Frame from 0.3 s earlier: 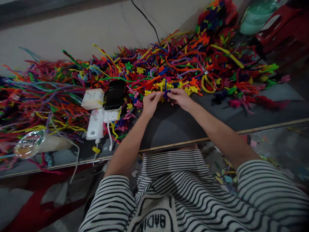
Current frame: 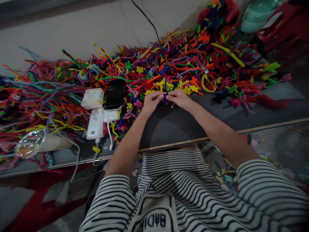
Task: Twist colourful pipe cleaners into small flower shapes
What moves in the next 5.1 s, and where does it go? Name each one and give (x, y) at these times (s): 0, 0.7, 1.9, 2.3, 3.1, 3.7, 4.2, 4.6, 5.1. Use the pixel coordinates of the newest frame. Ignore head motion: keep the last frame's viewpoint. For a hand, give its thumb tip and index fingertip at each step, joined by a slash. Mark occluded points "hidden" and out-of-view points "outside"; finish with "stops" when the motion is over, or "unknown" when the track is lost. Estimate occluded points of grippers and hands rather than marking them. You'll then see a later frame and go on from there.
right hand: (161, 98)/(166, 101) (161, 95)/(164, 96) (161, 97)/(164, 97) (161, 98)/(164, 97) (163, 94)/(163, 93) (166, 97)/(169, 100) (164, 95)/(165, 96) (165, 97)/(167, 98) (163, 97)/(163, 94)

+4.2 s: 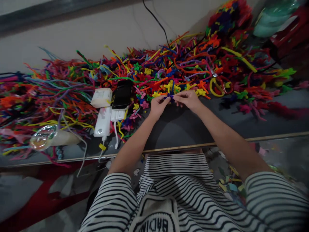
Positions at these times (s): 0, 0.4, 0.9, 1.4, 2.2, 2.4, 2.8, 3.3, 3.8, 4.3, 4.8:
left hand: (171, 96)/(170, 100) (174, 99)/(173, 101) (173, 97)/(172, 100) (173, 97)/(173, 100) (176, 102)/(175, 103) (176, 102)/(174, 104) (171, 97)/(169, 95) stops

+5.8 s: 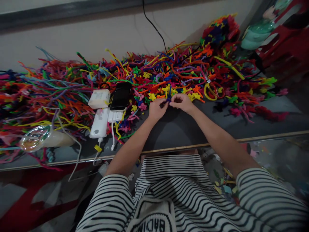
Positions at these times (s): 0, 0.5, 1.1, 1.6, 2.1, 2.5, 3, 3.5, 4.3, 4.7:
right hand: (168, 105)/(173, 103) (171, 102)/(171, 102) (168, 100)/(169, 102) (170, 101)/(170, 104) (168, 107)/(172, 105) (168, 102)/(171, 101) (169, 102)/(167, 100) (167, 105)/(170, 104) (168, 103)/(167, 100) (169, 101)/(166, 97)

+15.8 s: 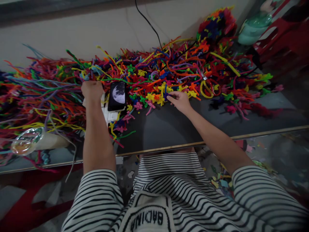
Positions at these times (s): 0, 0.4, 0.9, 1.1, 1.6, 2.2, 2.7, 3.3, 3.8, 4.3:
right hand: (166, 96)/(166, 95) (167, 94)/(167, 92) (166, 94)/(166, 94) (165, 95)/(165, 94) (168, 92)/(165, 93) (166, 93)/(164, 94) (166, 94)/(165, 97) (168, 91)/(166, 95) (169, 92)/(166, 95) (173, 88)/(170, 92)

